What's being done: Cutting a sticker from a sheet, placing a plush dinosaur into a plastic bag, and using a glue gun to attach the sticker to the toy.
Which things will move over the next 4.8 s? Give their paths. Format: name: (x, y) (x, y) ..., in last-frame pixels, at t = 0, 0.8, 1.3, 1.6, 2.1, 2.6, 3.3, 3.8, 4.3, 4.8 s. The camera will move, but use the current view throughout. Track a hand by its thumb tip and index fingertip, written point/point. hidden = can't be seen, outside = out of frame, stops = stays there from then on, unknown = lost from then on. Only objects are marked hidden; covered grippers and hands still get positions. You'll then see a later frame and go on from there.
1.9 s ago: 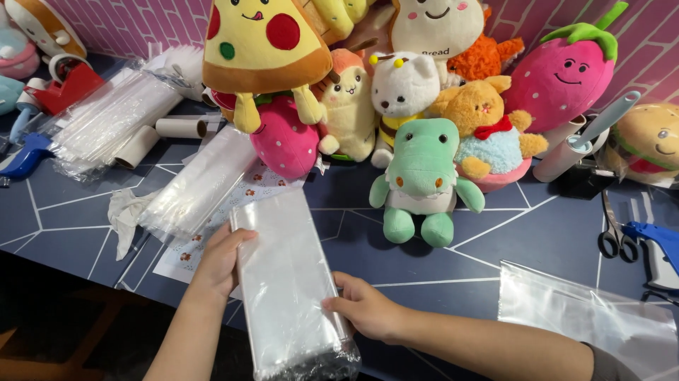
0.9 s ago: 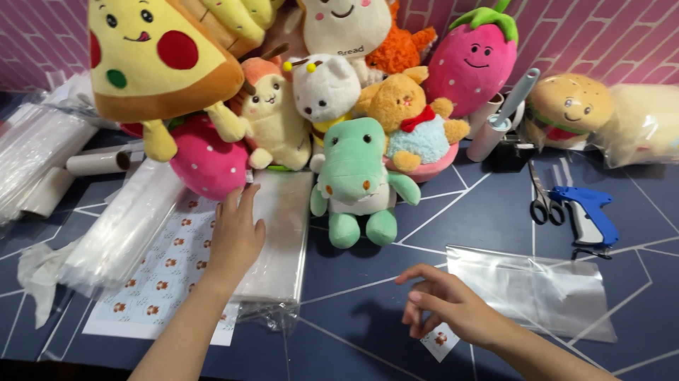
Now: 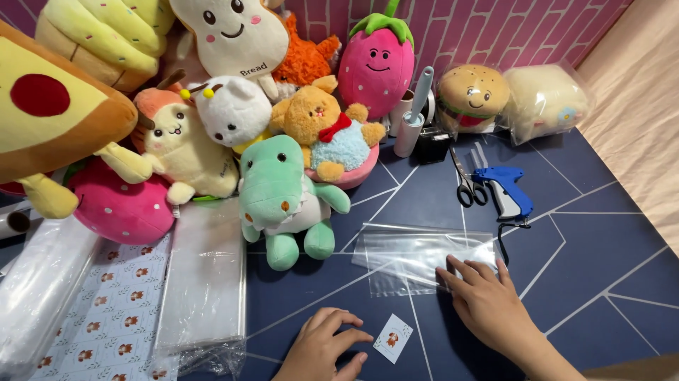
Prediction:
clear plastic bag: (426, 260) (418, 211) stops
small printed sticker tag: (393, 338) (393, 338) (393, 338) (393, 338) (393, 338) (387, 341) (347, 300) (305, 276) (330, 272) (325, 274)
blue and white tagging gun: (504, 188) (504, 188) (504, 188) (508, 188) (543, 176) (631, 190) (619, 185) (433, 233) (384, 275) (385, 278)
left hand: (365, 351)/(371, 340) (332, 340)/(338, 325) (312, 310)/(317, 296) (310, 301)/(314, 289) (368, 340)/(363, 327) (386, 351)/(387, 322) (355, 300)/(369, 292) (291, 267)/(324, 263) (313, 269)/(320, 266) (313, 274)/(316, 270)
right hand: (460, 293)/(441, 271) (432, 195)/(426, 190) (453, 238)/(442, 216) (515, 201)/(524, 198) (533, 190)/(564, 195) (612, 190)/(634, 192) (605, 181)/(628, 176) (415, 260)/(411, 243) (368, 293)/(357, 280) (369, 296)/(358, 276)

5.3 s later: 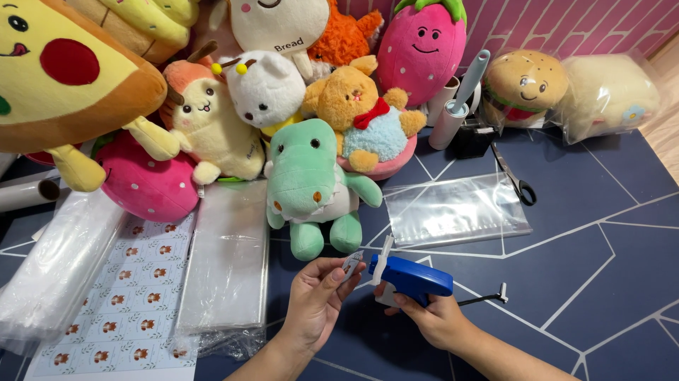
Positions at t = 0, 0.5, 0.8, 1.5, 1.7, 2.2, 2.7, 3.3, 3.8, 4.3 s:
small printed sticker tag: (352, 265) (353, 263) (353, 263) (355, 274) (355, 269) (350, 277) (354, 276) (366, 283) hidden hidden
blue and white tagging gun: (413, 279) (411, 281) (411, 281) (411, 286) (411, 285) (412, 289) (410, 290) (409, 297) (441, 257) (449, 249)
left hand: (343, 271)/(346, 262) (350, 278)/(349, 263) (352, 282)/(348, 267) (358, 291)/(355, 263) (358, 287)/(353, 254) (358, 293)/(349, 275) (360, 295)/(352, 277) (369, 302)/(363, 277) (322, 251)/(312, 239) (320, 210)/(283, 186)
right hand: (397, 297)/(385, 276) (396, 298)/(384, 279) (396, 301)/(380, 282) (396, 307)/(380, 283) (396, 306)/(381, 286) (396, 309)/(382, 283) (395, 310)/(378, 287) (397, 319)/(384, 287) (428, 272)/(409, 252) (436, 264)/(416, 247)

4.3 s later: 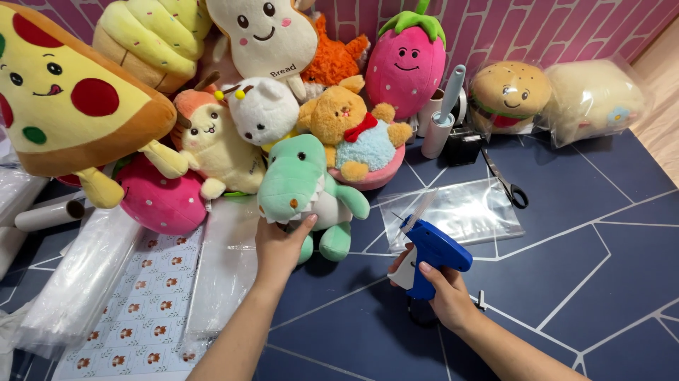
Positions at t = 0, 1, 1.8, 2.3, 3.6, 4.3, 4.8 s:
blue and white tagging gun: (433, 249) (449, 260) (432, 266) (430, 272) (420, 266) (424, 266) (422, 275)
green plush dinosaur: (306, 196) (335, 259) (337, 252) stops
left hand: (314, 217)/(281, 196) (342, 285)/(336, 262) (342, 296)/(356, 260) (363, 298)/(352, 246) (358, 271)/(355, 251) (351, 260)/(351, 258) (356, 269)/(356, 267)
right hand: (422, 263)/(405, 249) (425, 275)/(412, 258) (393, 285)/(393, 252) (406, 282)/(406, 265) (406, 284)/(397, 269) (409, 283)/(403, 269) (411, 292)/(419, 296)

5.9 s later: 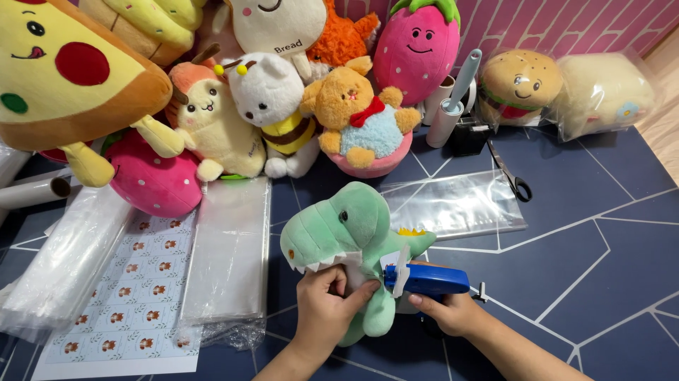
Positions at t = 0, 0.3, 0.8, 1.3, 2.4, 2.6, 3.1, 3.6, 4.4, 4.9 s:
small printed sticker tag: (392, 261) (390, 266) (396, 270) (397, 272) (398, 272) (406, 272) (358, 248) (356, 239) (356, 234) (354, 230)
blue and white tagging gun: (428, 280) (428, 290) (422, 294) (422, 293) (400, 325) (414, 325) (512, 298) (575, 238) (573, 187) (548, 187)
green plush dinosaur: (352, 254) (354, 256) (360, 265) (361, 266) (342, 266) (344, 267) (342, 264) (340, 263) (340, 258) (332, 255)
left hand: (376, 282)/(339, 297) (375, 283)/(362, 248) (375, 290)/(390, 269) (381, 294)/(386, 275) (360, 292)/(367, 271) (357, 291)/(365, 270) (365, 285)/(363, 251) (365, 286)/(356, 243) (364, 285)/(353, 240) (363, 281)/(354, 245)
right hand: (412, 297)/(402, 269) (409, 300)/(399, 276) (411, 302)/(402, 289) (413, 303)/(408, 286) (418, 308)/(404, 295) (426, 310)/(414, 296) (496, 295)/(476, 284) (564, 235)/(567, 227) (570, 181)/(584, 180) (552, 183)/(561, 186)

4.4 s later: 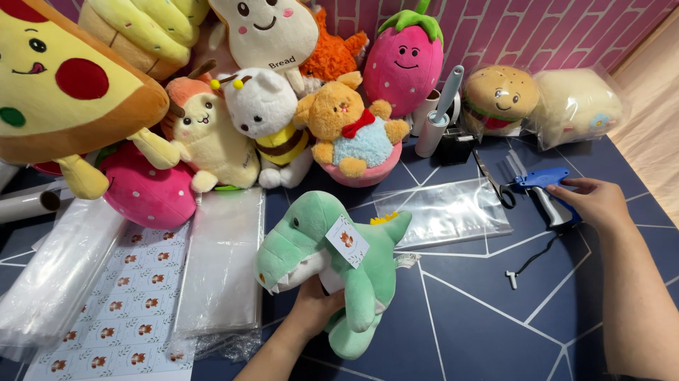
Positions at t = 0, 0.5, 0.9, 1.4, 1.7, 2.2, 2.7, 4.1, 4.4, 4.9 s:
small printed sticker tag: (347, 240) (345, 237) (346, 234) (344, 231) (361, 238) (368, 246) (374, 253) (383, 276) (368, 279) hidden
blue and white tagging gun: (546, 190) (528, 190) (493, 184) (505, 190) stops
green plush dinosaur: (332, 265) (324, 262) (324, 261) (316, 255) (320, 261) (329, 255) (326, 253) (318, 250) (317, 253) (328, 239)
left hand: (355, 289)/(344, 247) (354, 285)/(345, 251) (352, 285)/(344, 251) (351, 280)/(336, 242) (357, 287)/(351, 258) (355, 290)/(350, 261) (350, 278)/(333, 241) (336, 282)/(318, 254) (343, 276)/(315, 241) (341, 269)/(295, 225)
right hand: (547, 187)/(560, 186) (531, 189)/(540, 192) (497, 185)/(507, 189) (460, 202)/(460, 200) (373, 278)/(373, 220) (396, 276)/(366, 273) (460, 230)/(456, 216) (374, 292)/(380, 256) (358, 303)/(368, 276) (420, 246)/(421, 251)

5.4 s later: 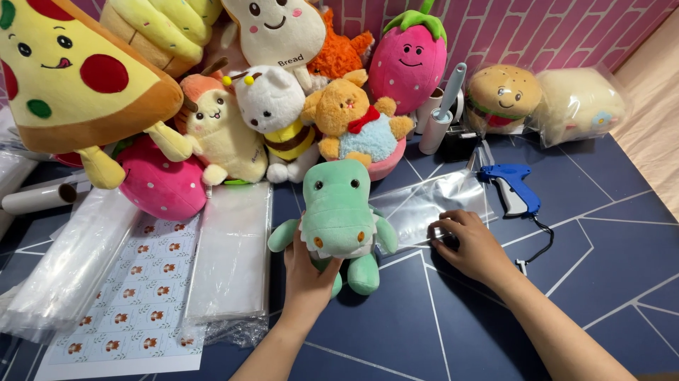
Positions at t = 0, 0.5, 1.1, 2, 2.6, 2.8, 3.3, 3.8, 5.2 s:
clear plastic bag: (428, 208) (431, 213) (444, 251) (409, 227) (375, 244) (373, 244) (374, 245) (369, 241) (431, 222)
clear plastic bag: hidden hidden hidden (375, 304) (375, 309) (374, 311) (379, 318) (379, 319) (406, 324)
green plush dinosaur: (336, 222) (328, 192) (322, 192) stops
left hand: (345, 251)/(302, 214) (330, 219)/(296, 189) (341, 278)/(321, 240) (326, 277)/(333, 275) (332, 283)/(334, 287) (334, 286)/(334, 294) (338, 295)/(337, 300) (336, 296)/(337, 302) (330, 315)/(341, 307)
right hand: (434, 244)/(431, 231) (439, 241)/(433, 233) (479, 239)/(474, 237) (458, 219)/(450, 218) (415, 281)/(430, 276) (414, 282)/(426, 272) (410, 279)/(423, 257) (426, 269)/(429, 260) (452, 216)/(454, 226)

